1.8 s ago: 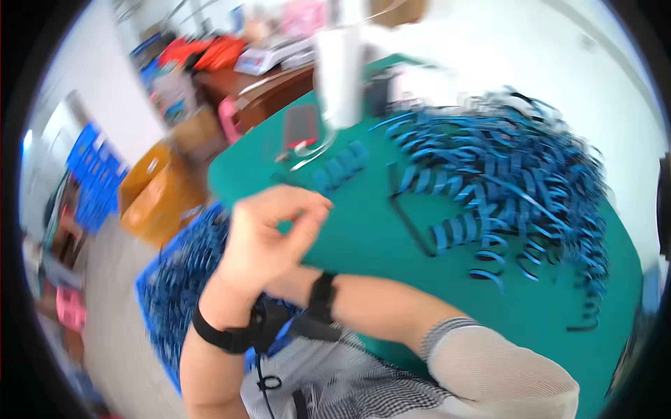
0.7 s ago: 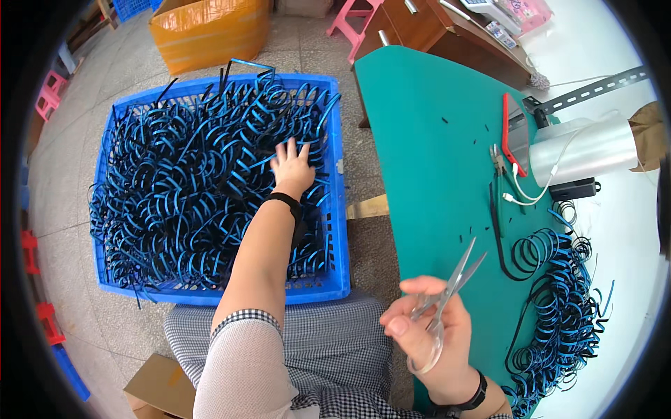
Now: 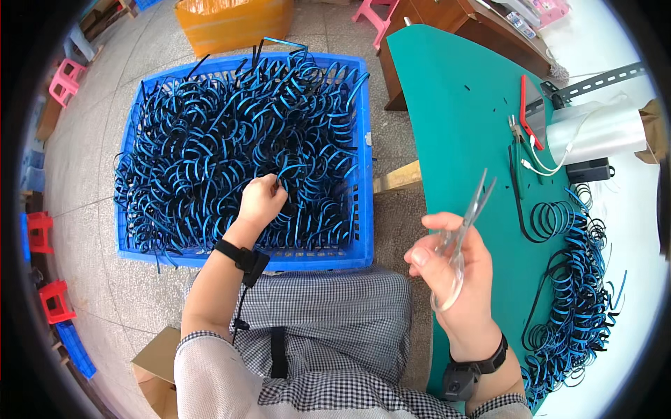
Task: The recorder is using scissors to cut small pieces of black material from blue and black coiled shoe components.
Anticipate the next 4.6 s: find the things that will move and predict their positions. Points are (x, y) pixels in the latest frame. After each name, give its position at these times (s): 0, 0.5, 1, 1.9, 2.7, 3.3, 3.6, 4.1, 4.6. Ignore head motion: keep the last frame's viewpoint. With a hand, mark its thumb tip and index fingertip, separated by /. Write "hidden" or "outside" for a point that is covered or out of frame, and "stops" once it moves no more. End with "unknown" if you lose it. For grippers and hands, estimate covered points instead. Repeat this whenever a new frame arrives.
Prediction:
scissors with clear handles: (460, 236) (434, 237) (416, 233) (407, 246) (394, 205) (446, 209) (457, 207) (469, 236) (420, 294)
blue and black coiled strip: (294, 178) (272, 202) (212, 204) (272, 250) (255, 276) (338, 233) (322, 200) (315, 204) (203, 252)
blue and black coiled strip: hidden hidden hidden (271, 281) (262, 324) (179, 210) (220, 235) hidden hidden
left hand: (280, 189)/(274, 192) (211, 201)/(225, 205) (178, 196)/(187, 204) (220, 267)/(237, 258) (142, 280)/(177, 278) (147, 193)/(156, 184) (198, 192)/(191, 169) (211, 235)/(272, 239) (118, 275)/(129, 262)
right hand: (414, 252)/(427, 221) (393, 247)/(408, 219) (382, 245)/(392, 222) (373, 263)/(404, 203) (383, 231)/(389, 206) (412, 224)/(422, 185) (429, 220)/(424, 182) (413, 262)/(434, 203) (379, 296)/(402, 256)

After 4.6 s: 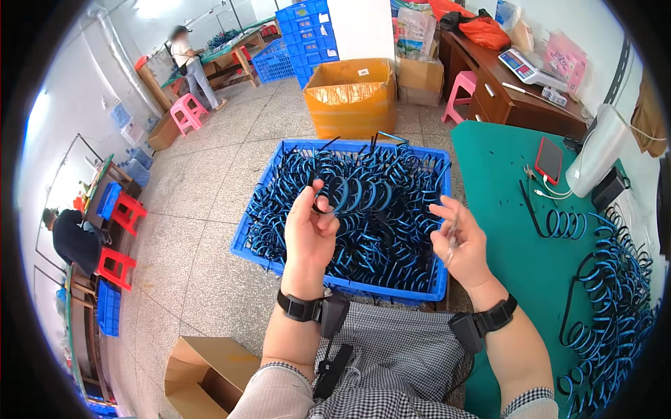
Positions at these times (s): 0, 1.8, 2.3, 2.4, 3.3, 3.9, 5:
scissors with clear handles: (453, 233) (466, 219) (469, 217) (468, 217) (454, 196) (442, 202) (503, 192)
blue and black coiled strip: (356, 195) (377, 203) (376, 202) (373, 203) (469, 156) (595, 255) hidden
left hand: (308, 191)/(320, 186) (424, 255)/(426, 249) (427, 260)/(430, 252) (427, 261)/(429, 255) (486, 242)/(491, 230) (563, 295)/(573, 286) (325, 227)/(328, 231)
right hand: (432, 237)/(439, 201) (442, 244)/(430, 205) (446, 244)/(430, 207) (447, 244)/(430, 208) (435, 211)/(434, 211) (426, 211)/(426, 203) (476, 201)/(488, 188)

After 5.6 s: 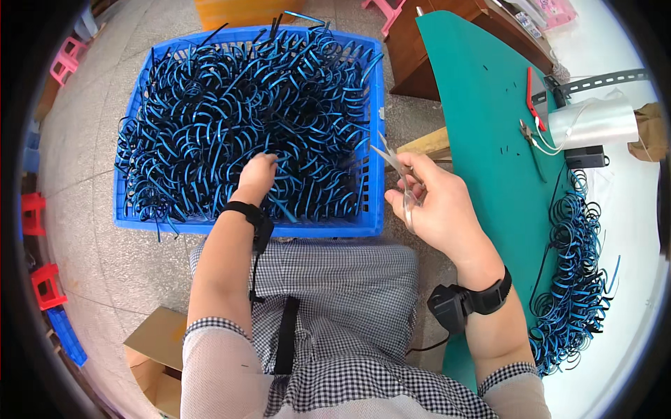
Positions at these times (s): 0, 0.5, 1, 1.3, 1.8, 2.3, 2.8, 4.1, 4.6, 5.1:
scissors with clear handles: (402, 176) (421, 161) (429, 163) (425, 178) (485, 160) (520, 171) (493, 235) (522, 193) (470, 261) (547, 213)
blue and black coiled strip: hidden (204, 82) (301, 171) (364, 202) (407, 184) (451, 205) (415, 228) (401, 229) (404, 232) (484, 221)
blue and black coiled strip: hidden (188, 65) (263, 139) (315, 193) (333, 199) (318, 260) (363, 250) (323, 278) (304, 259) (207, 200)
left hand: (275, 166)/(276, 160) (201, 97)/(201, 88) (201, 158)/(224, 142) (227, 204)/(269, 175) (342, 220)/(322, 189) (306, 247)/(302, 251) (381, 246)/(352, 207) (305, 270)/(293, 245) (318, 257)/(294, 210) (189, 213)/(164, 189)
right hand: (395, 196)/(401, 165) (396, 174)/(409, 142) (387, 183)/(405, 123) (382, 209)/(396, 144) (445, 184)/(461, 134) (483, 182)/(510, 139) (454, 252)/(511, 201) (481, 220)/(525, 156) (432, 277)/(464, 258) (492, 241)/(542, 178)

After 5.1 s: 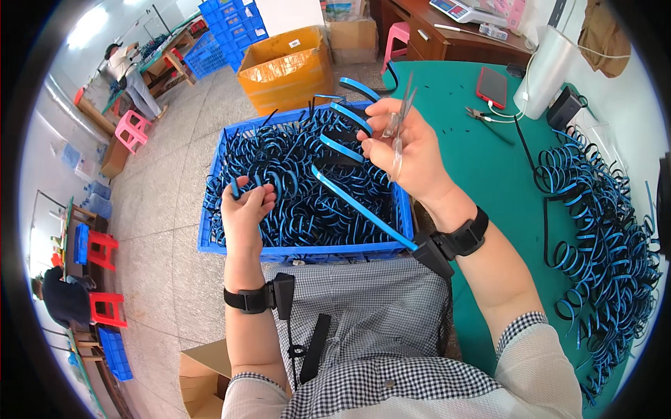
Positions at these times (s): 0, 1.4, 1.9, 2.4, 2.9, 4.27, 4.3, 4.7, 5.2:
scissors with clear handles: (398, 126) (323, 241) (352, 209) (366, 200) (365, 217) (365, 197) (368, 200) (382, 160) (362, 206)
blue and black coiled strip: (346, 136) (296, 188) (302, 217) (301, 218) (298, 221) (304, 143) (305, 139) (296, 159) (296, 164)
blue and black coiled strip: (267, 183) (250, 161) (260, 171) (259, 173) (248, 176) (244, 213) (244, 212) (209, 233) (244, 194)
left hand: (258, 185)/(247, 179) (266, 188)/(266, 184) (284, 200)/(286, 198) (279, 204)/(290, 195) (272, 213)/(286, 211) (304, 198)/(293, 173) (302, 196)/(295, 171) (262, 204)/(247, 182) (281, 186)/(286, 168)
right hand: (366, 147)/(370, 111) (334, 231)/(310, 216) (334, 217)/(312, 190) (333, 216)/(326, 185) (330, 225)/(321, 201) (324, 204)/(327, 181) (324, 207)/(326, 184) (345, 176)/(351, 157) (326, 207)/(330, 192)

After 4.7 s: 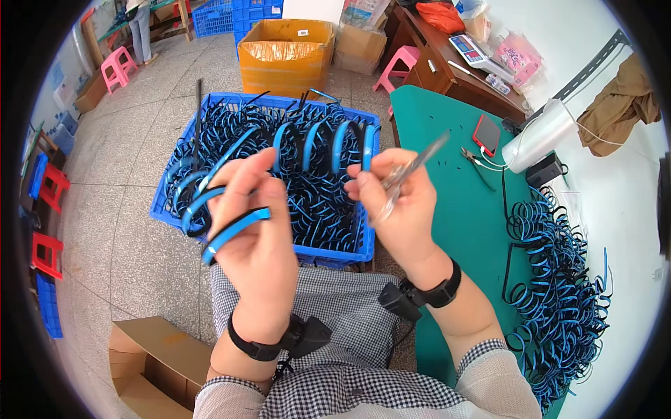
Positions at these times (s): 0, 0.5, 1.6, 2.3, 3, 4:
scissors with clear handles: (402, 176) (375, 215) (423, 189) (363, 205) (361, 208) (388, 207)
blue and black coiled strip: (315, 149) (322, 154) (309, 140) (291, 140) (295, 144) (315, 169)
blue and black coiled strip: (204, 204) (256, 169) (260, 160) (250, 157) (255, 157) (252, 165)
left hand: (278, 187)/(268, 157) (306, 173)/(311, 156) (313, 179)/(338, 178) (325, 207)/(322, 183) (324, 210)/(323, 189) (288, 187)/(308, 189)
right hand: (360, 181)/(372, 164) (335, 207)/(347, 193) (356, 214)/(374, 159) (350, 234)/(350, 173) (346, 252)/(347, 193) (344, 222)/(345, 151)

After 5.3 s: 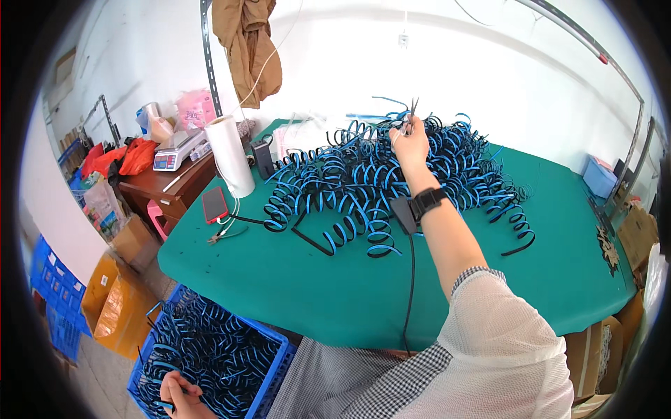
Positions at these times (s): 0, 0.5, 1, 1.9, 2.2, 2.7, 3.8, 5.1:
scissors with clear handles: (409, 122) (204, 298) (217, 344) (199, 331) (206, 334) (193, 305) (196, 345) (200, 330)
blue and black coiled strip: (166, 385) (171, 360) (208, 370) (169, 377) (163, 369) (163, 368) (148, 377) (152, 376)
left hand: (168, 379)/(178, 378) (207, 363)/(208, 362) (240, 382)/(231, 379) (173, 366)/(174, 351) (193, 355)/(195, 347) (201, 356)/(197, 351) (174, 373)/(175, 366) (186, 367)/(185, 362)
right hand: (392, 130)/(409, 117) (198, 328)/(175, 301) (218, 359)/(192, 359) (205, 365)/(175, 332) (197, 354)/(170, 324) (192, 339)/(171, 304) (219, 372)/(171, 339) (220, 366)/(189, 347)

